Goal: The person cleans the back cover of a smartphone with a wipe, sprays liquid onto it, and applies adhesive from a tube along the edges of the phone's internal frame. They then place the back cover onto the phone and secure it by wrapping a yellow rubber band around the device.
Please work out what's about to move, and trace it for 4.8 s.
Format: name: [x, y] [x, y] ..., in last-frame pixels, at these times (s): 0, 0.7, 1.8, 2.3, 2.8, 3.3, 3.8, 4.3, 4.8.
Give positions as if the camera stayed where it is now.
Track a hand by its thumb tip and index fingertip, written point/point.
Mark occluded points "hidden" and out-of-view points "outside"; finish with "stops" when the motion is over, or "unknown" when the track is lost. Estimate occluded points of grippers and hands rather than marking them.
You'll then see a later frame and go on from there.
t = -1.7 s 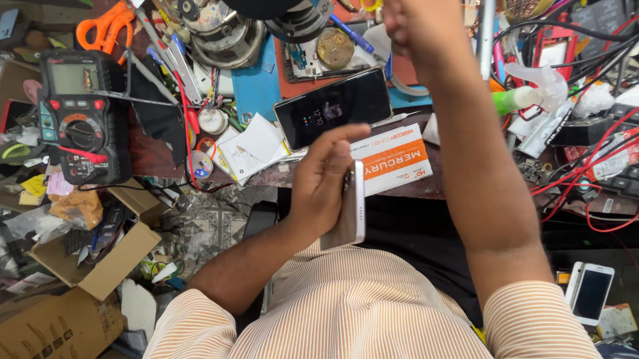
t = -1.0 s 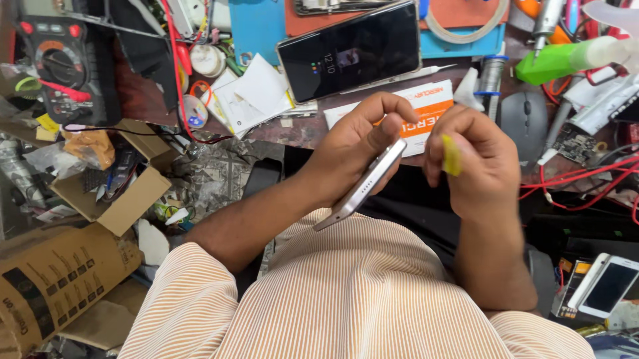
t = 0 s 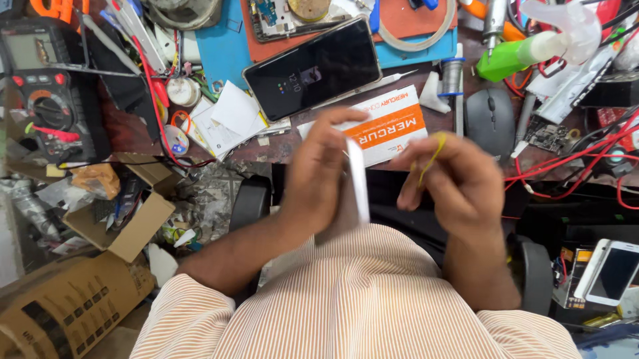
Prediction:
silver-pink smartphone: [349, 189] [374, 166] hidden [502, 95] [418, 267] [387, 292] [383, 262] [392, 216] [402, 204]
yellow rubber band: [432, 158] [402, 165] [497, 157] [502, 182] [437, 283] [415, 322] [391, 259] [398, 211] [386, 203]
left hand: [347, 139]/[361, 144] [383, 147]/[335, 166] unknown
right hand: [431, 173]/[423, 160] [375, 174]/[399, 147] [420, 313]/[463, 296] [545, 281]/[539, 294] [438, 217]/[425, 207] [374, 272]/[370, 257] [400, 334]/[404, 298] [448, 242]/[486, 205] [422, 172]/[424, 141]

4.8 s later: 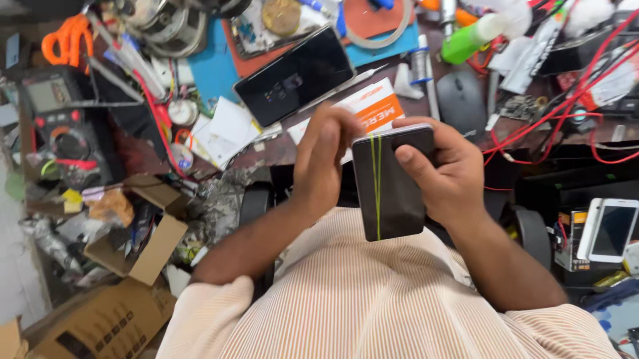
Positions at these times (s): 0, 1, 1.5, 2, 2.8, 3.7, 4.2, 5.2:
silver-pink smartphone: [391, 183] [392, 177] [334, 127] [306, 138] [351, 144] [346, 142] [350, 179] [371, 139]
yellow rubber band: [376, 184] [371, 176] [307, 68] [306, 102] [348, 125] [340, 120] [353, 157] [348, 133]
yellow rubber band: hidden hidden hidden hidden [383, 44] [351, 56] [419, 67] [397, 134]
yellow rubber band: hidden hidden hidden hidden [383, 40] [370, 3] [347, 4] [347, 4]
left hand: [329, 131]/[359, 147] [369, 112]/[381, 131] [285, 66]/[321, 100] [277, 57]/[317, 110] [359, 78]/[353, 53] [335, 67]/[339, 72] [362, 87]/[367, 92] [384, 158]/[374, 110]

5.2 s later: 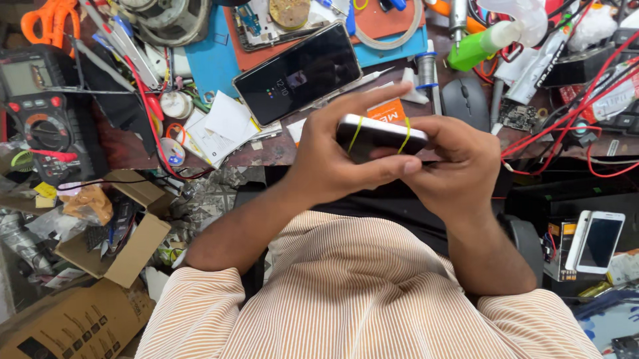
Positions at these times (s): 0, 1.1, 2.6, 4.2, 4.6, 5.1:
silver-pink smartphone: [379, 142] [427, 55] [386, 243] [352, 126] [353, 160] [366, 177]
yellow rubber band: [355, 135] [384, 66] [393, 241] [345, 107] [336, 155] [347, 183]
yellow rubber band: [405, 138] [479, 142] [375, 256] [361, 130] [352, 168] [365, 190]
yellow rubber band: [359, 4] hidden hidden hidden hidden [464, 122]
left hand: [396, 162]/[385, 111] outside [387, 174]/[360, 197] [338, 133]/[335, 120] [338, 115]/[372, 123] [361, 142]/[386, 157]
right hand: [387, 156]/[399, 125] [590, 304]/[549, 289] [418, 308]/[413, 279] unknown

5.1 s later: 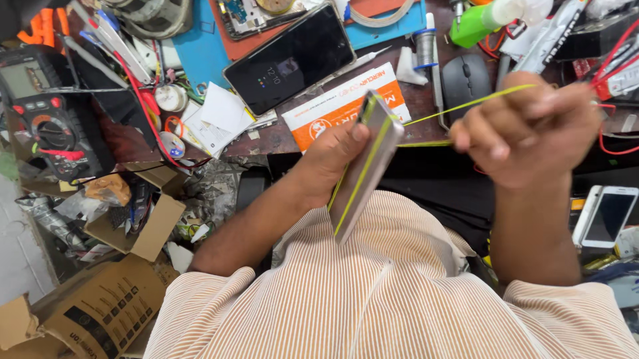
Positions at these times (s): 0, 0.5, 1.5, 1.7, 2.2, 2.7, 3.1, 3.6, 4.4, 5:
silver-pink smartphone: [363, 165] [372, 160] [361, 207] [348, 198] [357, 214] [340, 212] [351, 223] [349, 219] [372, 216] [380, 231]
yellow rubber band: [344, 172] [367, 124] [372, 204] [358, 196] [356, 217] [324, 175] [346, 221] [346, 219] [357, 220] [380, 213]
yellow rubber band: [362, 177] [377, 173] [345, 214] [334, 208] [343, 217] [352, 218] [359, 219] [362, 209] [379, 216] hidden
yellow rubber band: [459, 112] [417, 143] [394, 183] [388, 179] [403, 190] [412, 210] [387, 204] [382, 205] [410, 206] [424, 221]
left hand: [357, 132]/[384, 143] [374, 142]/[366, 119] [343, 162]/[375, 162] [320, 150]/[349, 154] [355, 192]/[358, 155] [345, 205]/[336, 163] [338, 219]/[372, 166] [350, 225]/[379, 153] [349, 171]/[370, 182] [396, 225]/[392, 162]
right hand: [526, 100]/[518, 131] [387, 190]/[416, 112] [416, 234]/[450, 196] [424, 253]/[457, 186] [426, 245]/[455, 176] [458, 269]/[493, 199] [416, 258]/[430, 179] [403, 254]/[422, 178] [436, 252]/[480, 194] [396, 260]/[422, 195]

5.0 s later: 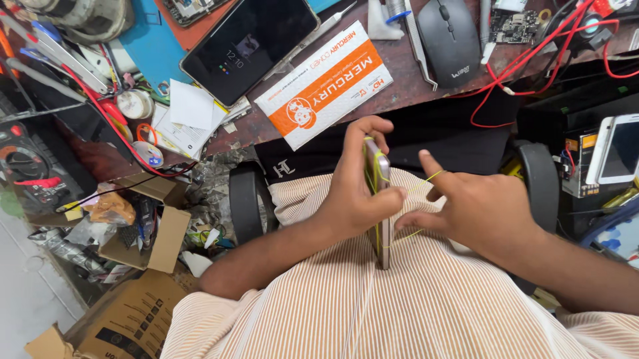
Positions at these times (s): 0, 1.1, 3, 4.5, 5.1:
silver-pink smartphone: [379, 202] [369, 199] [332, 139] [356, 167] [373, 157]
yellow rubber band: [376, 184] [386, 193] [348, 131] [349, 185] [349, 171]
yellow rubber band: hidden [351, 213] [320, 150] [370, 156] [378, 167]
yellow rubber band: [424, 184] [381, 207] [335, 153] [358, 176] [370, 158]
orange rubber band: hidden hidden hidden [479, 90] [455, 132]
left hand: [396, 194]/[380, 127] [348, 224]/[401, 115] [262, 113]/[356, 88] [385, 101]/[396, 117] [354, 119]/[365, 127]
right hand: [403, 231]/[420, 158] [429, 210]/[428, 208] outside/[622, 10] [573, 74]/[561, 75] [436, 142]/[427, 121]

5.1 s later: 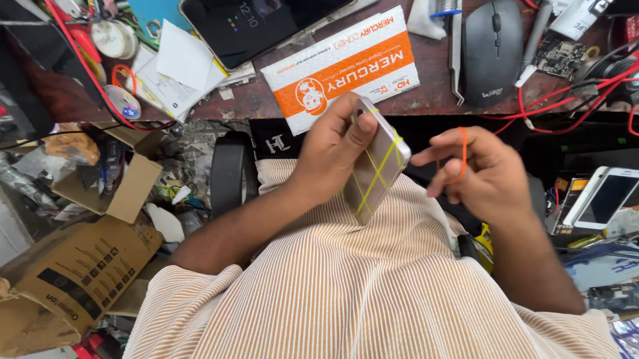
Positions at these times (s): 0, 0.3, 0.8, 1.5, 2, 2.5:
silver-pink smartphone: [375, 165] [369, 158] [364, 157] [342, 103] [384, 101] [404, 110]
yellow rubber band: [347, 174] [349, 168] [347, 159] [330, 124] [388, 104] [400, 125]
yellow rubber band: [377, 177] [385, 159] [378, 161] [356, 109] [411, 89] [390, 119]
yellow rubber band: [371, 165] [369, 181] [362, 181] [349, 128] [398, 113] [412, 124]
orange rubber band: [462, 155] [413, 173] [404, 179] [448, 174] [463, 155] [396, 190]
left hand: [365, 121]/[373, 129] [364, 108]/[358, 113] [380, 132]/[356, 113] [290, 39]/[304, 40] [331, 58]/[342, 8] [412, 89]/[377, 14]
right hand: [441, 160]/[436, 135] [392, 181]/[397, 149] [380, 192]/[392, 152] [417, 192]/[420, 139] [453, 143]/[427, 150] [412, 166]/[385, 160]

